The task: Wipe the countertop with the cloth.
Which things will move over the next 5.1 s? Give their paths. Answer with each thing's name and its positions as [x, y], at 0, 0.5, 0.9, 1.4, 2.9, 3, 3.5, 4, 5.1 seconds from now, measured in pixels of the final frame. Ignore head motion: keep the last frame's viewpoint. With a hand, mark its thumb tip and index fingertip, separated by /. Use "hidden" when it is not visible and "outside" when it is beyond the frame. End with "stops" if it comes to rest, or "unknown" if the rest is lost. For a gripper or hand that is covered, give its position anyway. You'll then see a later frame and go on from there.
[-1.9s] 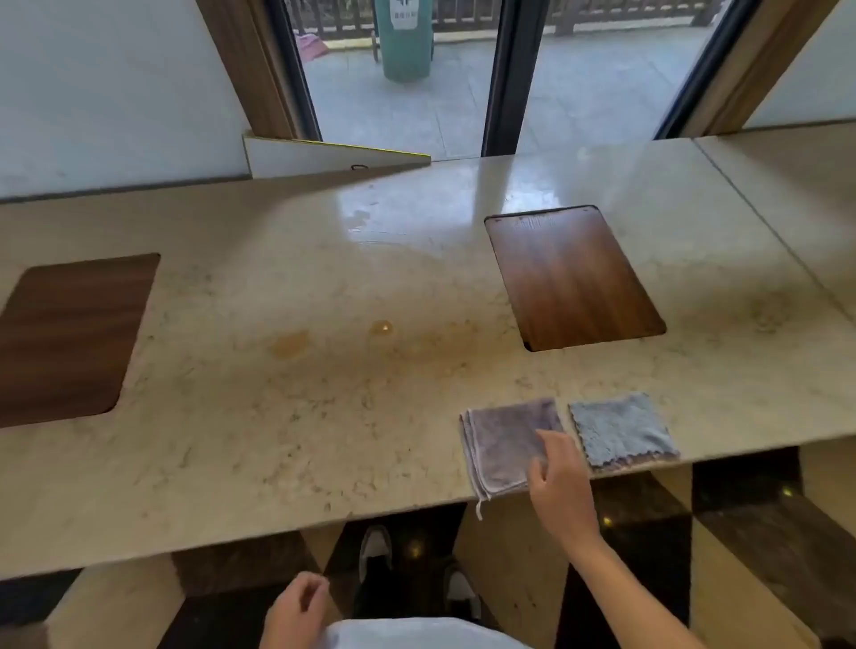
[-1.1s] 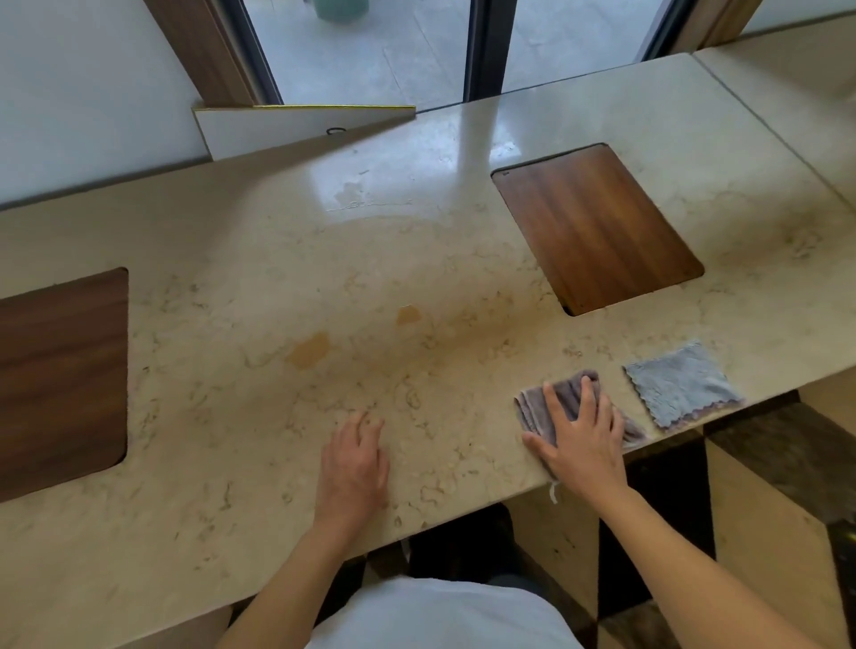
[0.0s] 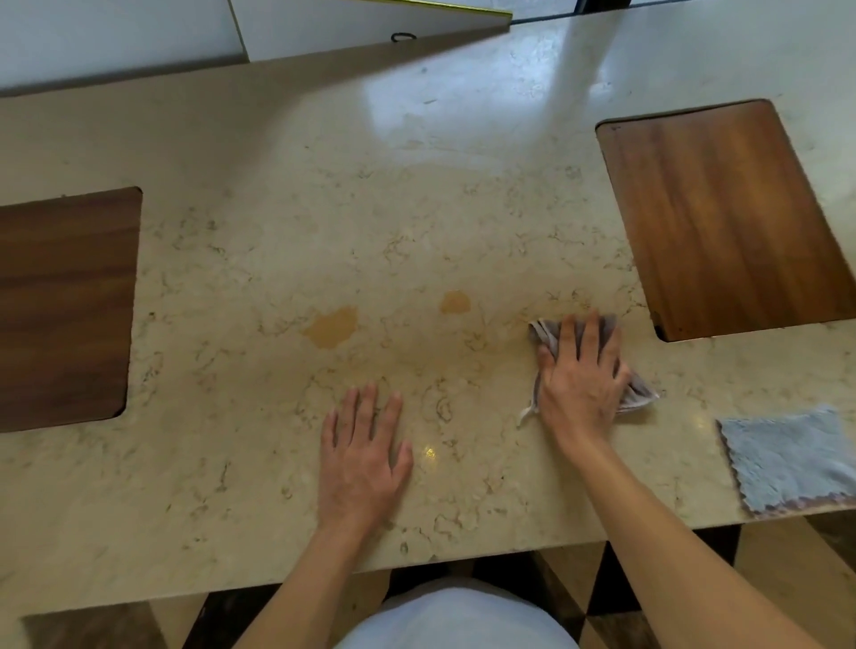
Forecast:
gray-purple cloth: [583, 364] [523, 376] [453, 327] [466, 309] [374, 416] [437, 380] [296, 352] [386, 255] [353, 346]
left hand: [401, 442]/[387, 392] [402, 441]/[386, 393] [377, 434]/[354, 392] [301, 422]/[269, 396] [229, 329]/[227, 301] [225, 302]/[222, 271] [237, 290]/[235, 260] [237, 288]/[234, 259] [194, 274]/[186, 246]
right hand: [544, 346]/[568, 324] [494, 388]/[490, 353] [422, 345]/[422, 308] [434, 316]/[438, 281] [351, 425]/[360, 385] [413, 375]/[431, 343] [277, 374]/[266, 338] [363, 257]/[373, 230] [332, 360]/[329, 333]

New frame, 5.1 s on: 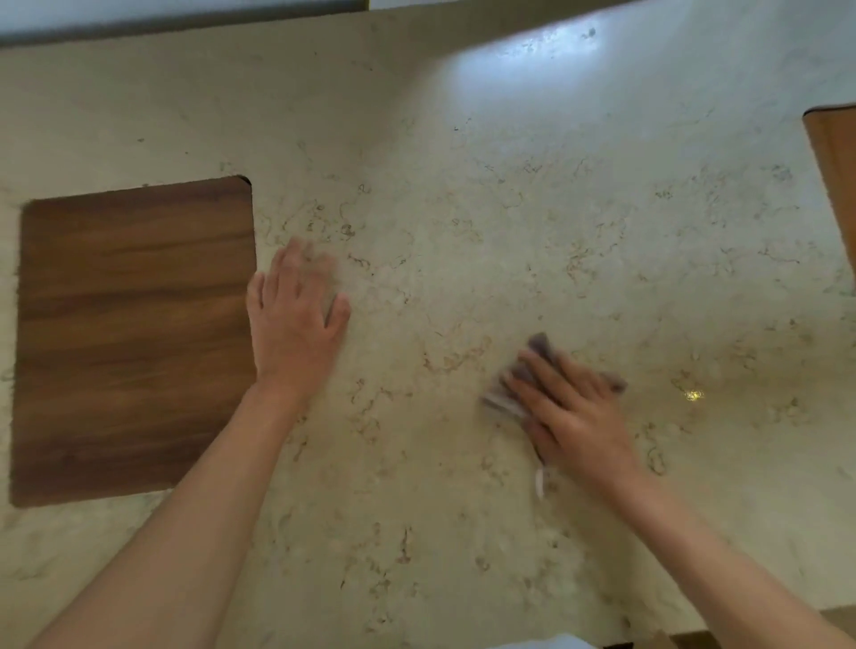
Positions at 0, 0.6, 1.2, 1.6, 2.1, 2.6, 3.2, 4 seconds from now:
gray-purple cloth: [548, 388] [424, 452] [392, 329] [444, 287] [409, 450] [442, 578] [530, 562] [600, 351]
left hand: [336, 294]/[321, 257] [324, 287]/[313, 251] [323, 289]/[313, 254] [312, 282]/[310, 252] [309, 398]/[306, 362] [311, 417]/[308, 380] [405, 432]/[379, 388] [535, 423]/[509, 382]
right hand: [521, 404]/[510, 369] [420, 475]/[391, 441] [372, 349]/[359, 309] [420, 295]/[416, 266] [409, 462]/[364, 451] [447, 606]/[401, 606] [533, 595]/[495, 598] [590, 373]/[559, 354]

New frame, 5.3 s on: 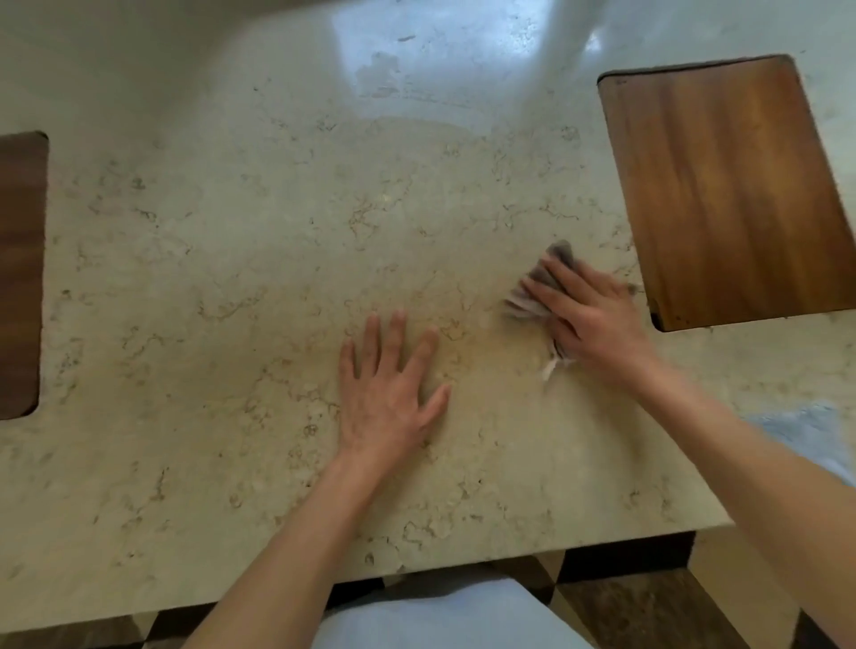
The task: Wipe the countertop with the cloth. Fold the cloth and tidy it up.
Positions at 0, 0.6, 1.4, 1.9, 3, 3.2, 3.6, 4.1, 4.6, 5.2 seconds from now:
gray-purple cloth: [564, 292] [530, 437] [467, 482] [474, 486] [665, 507] [649, 485] [646, 470] [649, 476] stops
light blue scalloped cloth: [809, 436] [809, 436] [809, 436] [809, 436] [809, 436] [809, 436] [809, 436] [809, 436] [784, 459] [798, 414]
left hand: [446, 384]/[425, 321] [445, 382]/[427, 323] [433, 457]/[418, 428] [430, 496]/[416, 501] [631, 509]/[630, 499] [620, 475]/[617, 467] [622, 503]/[590, 484] [603, 517]/[591, 503] [755, 426]/[738, 411] [733, 390]/[732, 390]
right hand: [541, 312]/[526, 276] [526, 470]/[502, 427] [489, 470]/[506, 447] [527, 483]/[535, 501] [734, 479]/[702, 470] [709, 450]/[689, 452] [713, 486]/[729, 490] [733, 502]/[750, 519] [833, 423]/[818, 391] outside/[854, 364]

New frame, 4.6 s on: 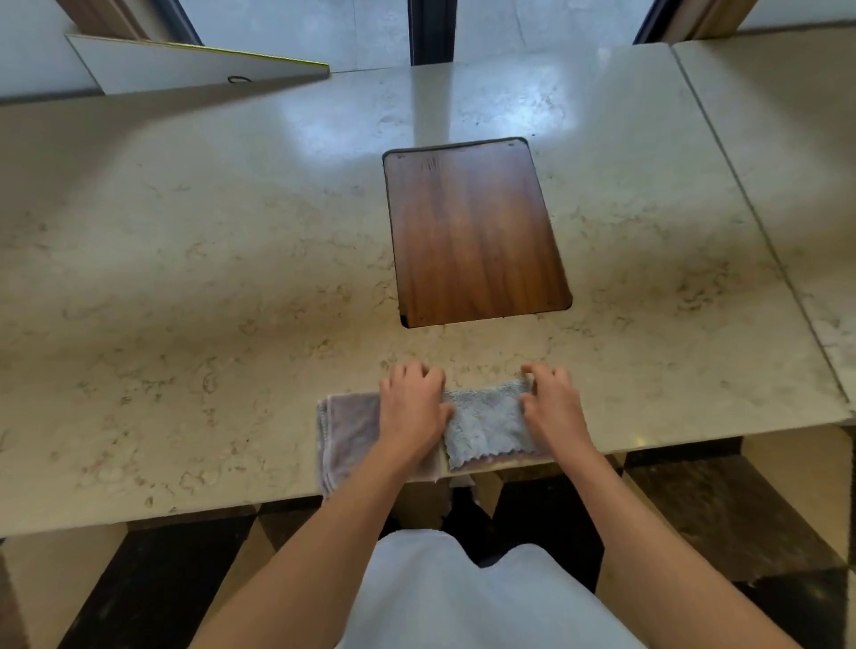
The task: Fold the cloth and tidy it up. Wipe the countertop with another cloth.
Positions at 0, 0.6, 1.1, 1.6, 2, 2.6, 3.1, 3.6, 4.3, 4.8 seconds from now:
light blue scalloped cloth: [488, 423] [452, 375] [285, 403] [281, 379] [307, 373] [293, 356] [281, 375] [275, 351] [234, 397] [275, 318]
left hand: [453, 393]/[443, 383] [405, 356]/[399, 355] [228, 388]/[227, 391] [227, 369]/[227, 361] [130, 409]/[143, 400] [100, 384]/[90, 355] [89, 377]/[84, 347] [29, 388]/[24, 363] [17, 392]/[14, 364] [21, 390]/[15, 362]
right hand: [526, 394]/[520, 371] [494, 347]/[491, 338] [320, 358]/[314, 359] [293, 367]/[310, 341] [255, 382]/[298, 350] [266, 356]/[280, 324] [267, 383]/[266, 333] [243, 343]/[276, 323] [202, 401]/[231, 371] [256, 326]/[273, 298]

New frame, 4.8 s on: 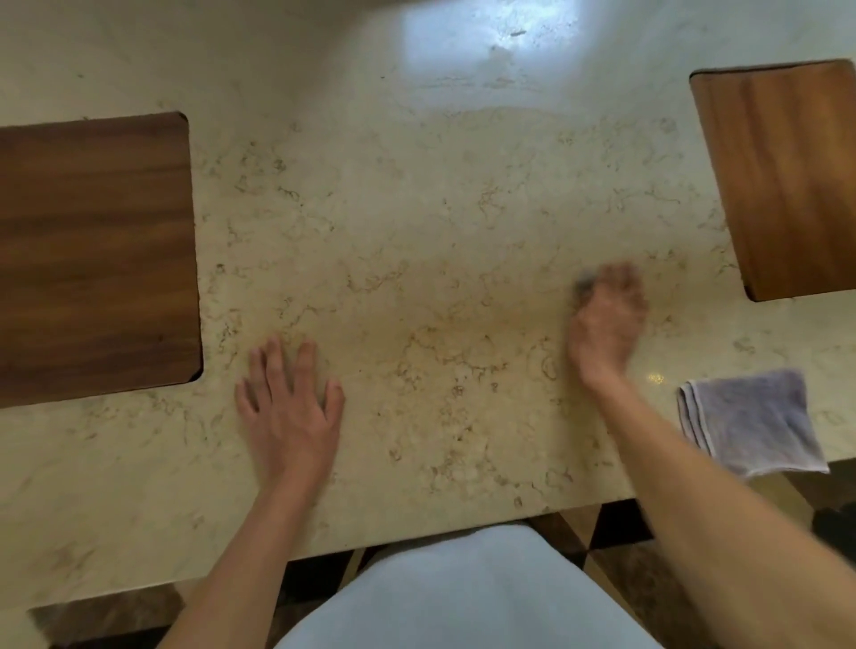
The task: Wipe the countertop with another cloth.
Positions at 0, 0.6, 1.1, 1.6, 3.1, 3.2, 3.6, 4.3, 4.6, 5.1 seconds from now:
light blue scalloped cloth: [599, 289] [644, 270] [497, 290] [337, 431] hidden [317, 196] [340, 489] [429, 359] [458, 239] [597, 185]
left hand: [329, 380]/[299, 344] [286, 378]/[263, 356] [280, 378]/[264, 356] [267, 371]/[260, 353] [221, 443]/[191, 418] [224, 442]/[193, 418] [223, 441]/[196, 417] [344, 295]/[329, 265] [343, 297]/[330, 266] [487, 268]/[484, 242]
right hand: [597, 300]/[607, 265] [642, 283]/[654, 268] [490, 289]/[486, 267] [345, 436]/[313, 420] unknown

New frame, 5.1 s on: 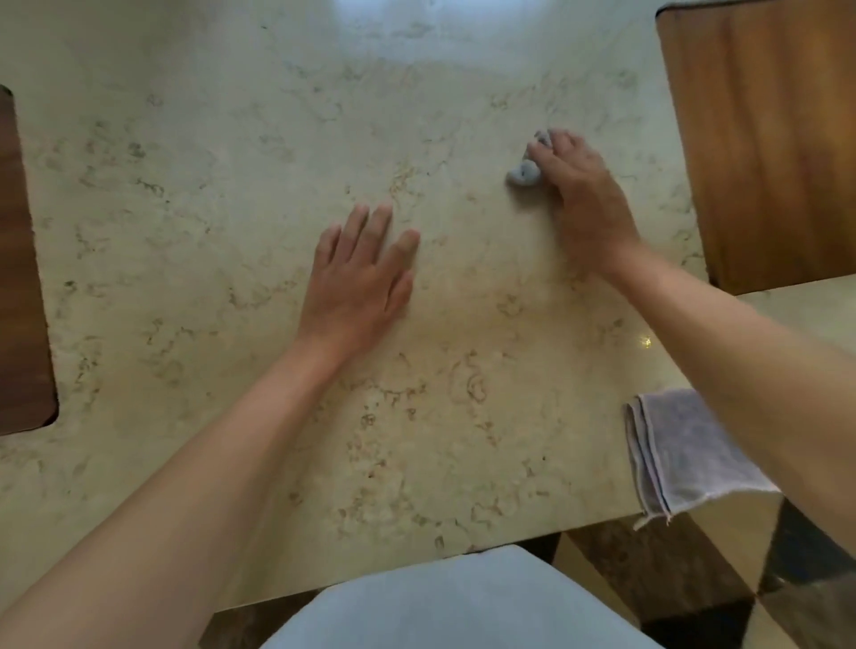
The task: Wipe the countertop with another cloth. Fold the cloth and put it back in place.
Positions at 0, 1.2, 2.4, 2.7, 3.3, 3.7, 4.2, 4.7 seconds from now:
light blue scalloped cloth: [536, 162] [528, 352] [565, 493] [646, 586] [853, 478] outside outside [855, 415]
left hand: [403, 272]/[401, 238] [504, 331]/[482, 288] [537, 483]/[527, 464] [614, 584]/[597, 535] [821, 481]/[789, 461] [832, 425]/[811, 403] [827, 442]/[831, 441] [855, 442]/[825, 386]
right hand: [551, 174]/[535, 139] [555, 383]/[540, 331] [599, 457]/[591, 461] [716, 559]/[700, 547] outside outside outside outside

